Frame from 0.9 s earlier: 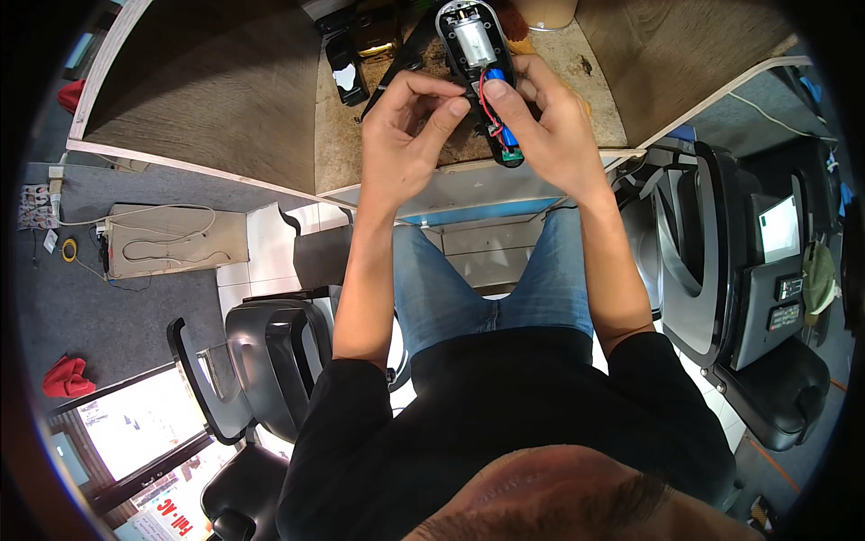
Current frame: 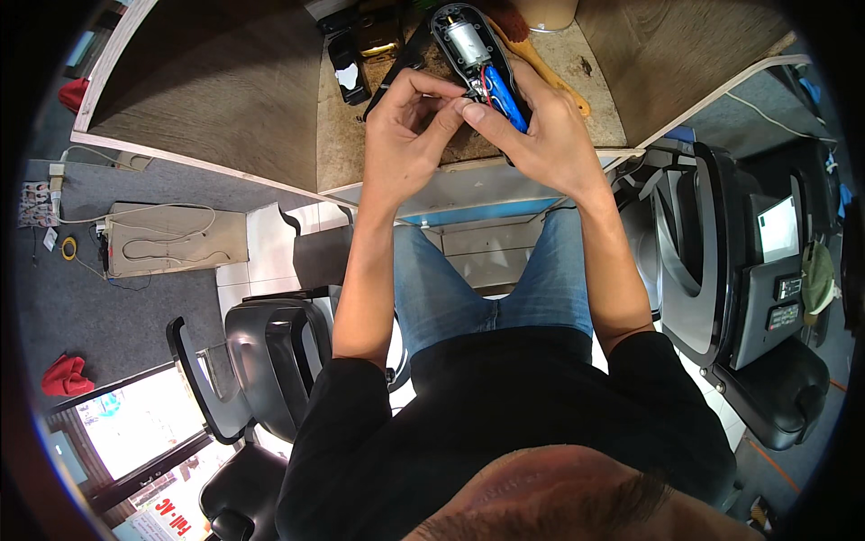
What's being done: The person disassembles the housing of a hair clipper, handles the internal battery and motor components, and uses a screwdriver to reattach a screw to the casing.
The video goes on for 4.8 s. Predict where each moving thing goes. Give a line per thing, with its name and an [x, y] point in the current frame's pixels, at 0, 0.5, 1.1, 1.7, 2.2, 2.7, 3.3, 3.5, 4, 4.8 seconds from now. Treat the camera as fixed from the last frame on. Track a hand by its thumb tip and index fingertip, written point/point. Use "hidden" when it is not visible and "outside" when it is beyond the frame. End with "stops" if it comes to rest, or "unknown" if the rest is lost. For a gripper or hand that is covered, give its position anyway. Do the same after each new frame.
left hand: [465, 107]/[458, 94] [469, 106]/[458, 94] [472, 101]/[451, 61] [468, 102]/[447, 68] [469, 102]/[442, 68] unknown
right hand: [464, 116]/[501, 106] [471, 113]/[495, 92] [472, 110]/[495, 92] [477, 115]/[490, 82] stops

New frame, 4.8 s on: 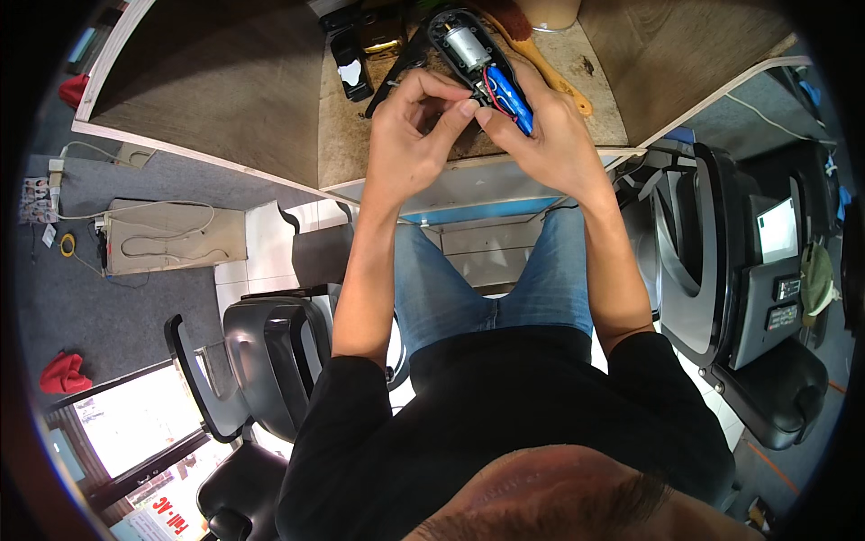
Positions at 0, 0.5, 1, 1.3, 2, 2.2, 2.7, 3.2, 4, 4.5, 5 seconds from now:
opened black hair clipper: [487, 77] [481, 74] [484, 75] [479, 73] [451, 64] [426, 75] [417, 91] [417, 128] [424, 126] [417, 128] [414, 107]
left hand: [472, 107]/[464, 97] [463, 97]/[454, 88] [467, 99]/[457, 90] [469, 96]/[446, 73] [437, 55]/[442, 42] [401, 65]/[435, 46] [371, 57]/[459, 43] [363, 116]/[474, 121] [398, 92]/[465, 117] [390, 93]/[461, 115] [376, 73]/[422, 49]
right hand: [481, 116]/[495, 77] [479, 113]/[493, 78] [481, 114]/[496, 68] [479, 116]/[499, 65] [464, 132]/[500, 33] [472, 112]/[502, 32] [481, 96]/[490, 53] [489, 92]/[490, 58] [496, 103]/[488, 81] [489, 105]/[474, 82] [479, 106]/[485, 82]

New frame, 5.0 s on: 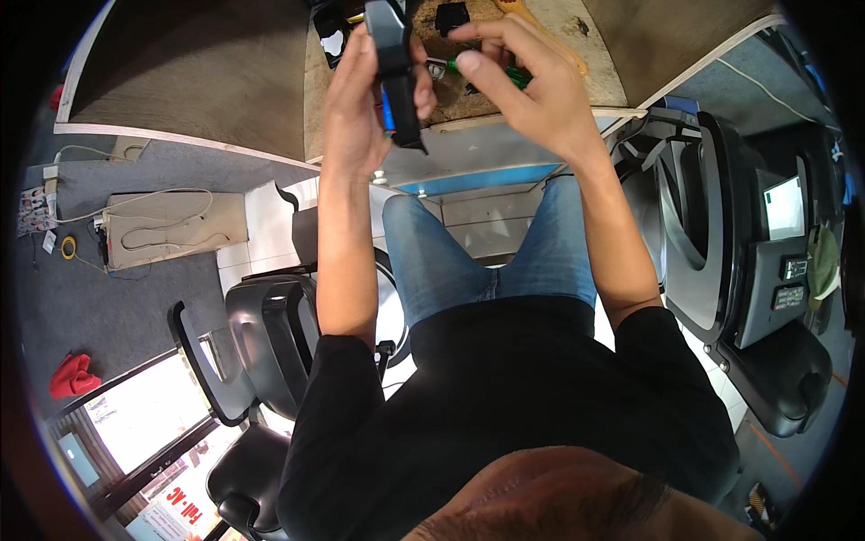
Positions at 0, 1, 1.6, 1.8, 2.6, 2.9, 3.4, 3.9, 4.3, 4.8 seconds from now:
opened black hair clipper: [396, 70] [484, 194] [484, 205] [480, 205] [475, 202] [471, 200] [467, 193] stops
left hand: [354, 39]/[403, 12] [442, 155]/[478, 137] [427, 173]/[483, 161] [416, 173]/[493, 160] [424, 174]/[466, 150] [412, 173]/[465, 147] [408, 176]/[477, 153] [402, 184]/[473, 155] [398, 194]/[464, 157] [405, 196]/[461, 157]
right hand: [463, 64]/[470, 41] [510, 264]/[543, 209] [515, 259]/[526, 239] [515, 259]/[525, 236] [511, 248]/[516, 233] [505, 257]/[519, 234] [500, 265]/[526, 226] [506, 256]/[533, 228] [506, 253]/[531, 235] [520, 247]/[542, 224]

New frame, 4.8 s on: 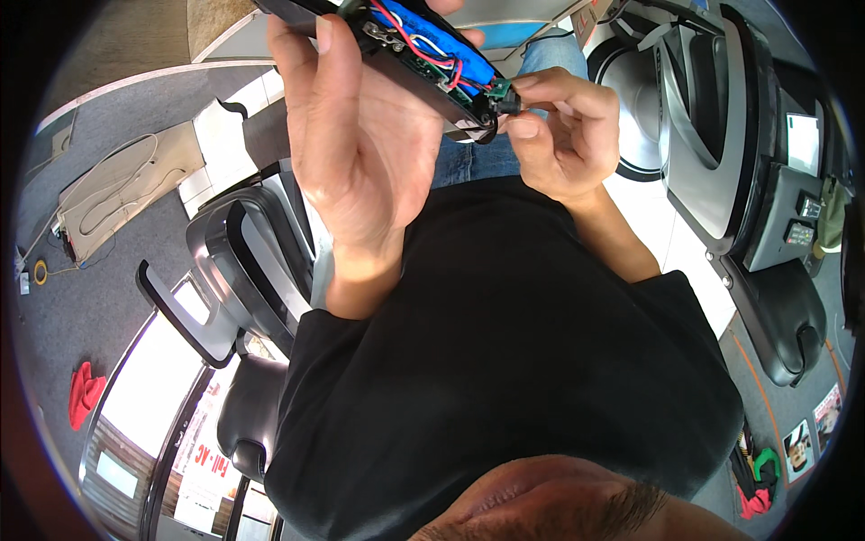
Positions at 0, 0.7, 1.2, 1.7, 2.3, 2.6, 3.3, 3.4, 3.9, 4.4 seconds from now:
opened black hair clipper: [392, 41] [433, 32] [435, 28] [431, 25] [401, 29] [390, 27] [383, 21] [382, 21] [381, 21] [374, 19]
left hand: [293, 63]/outside [321, 55]/outside [338, 48]/outside [343, 45]/outside unknown
right hand: [496, 117]/[530, 82] [550, 79]/[543, 49] [560, 53]/[533, 38] [561, 52]/[536, 32] [545, 80]/[535, 35] [542, 84]/[535, 33] [524, 91]/[528, 44] [524, 90]/[530, 44] [512, 82]/[519, 43] [501, 75]/[503, 45]

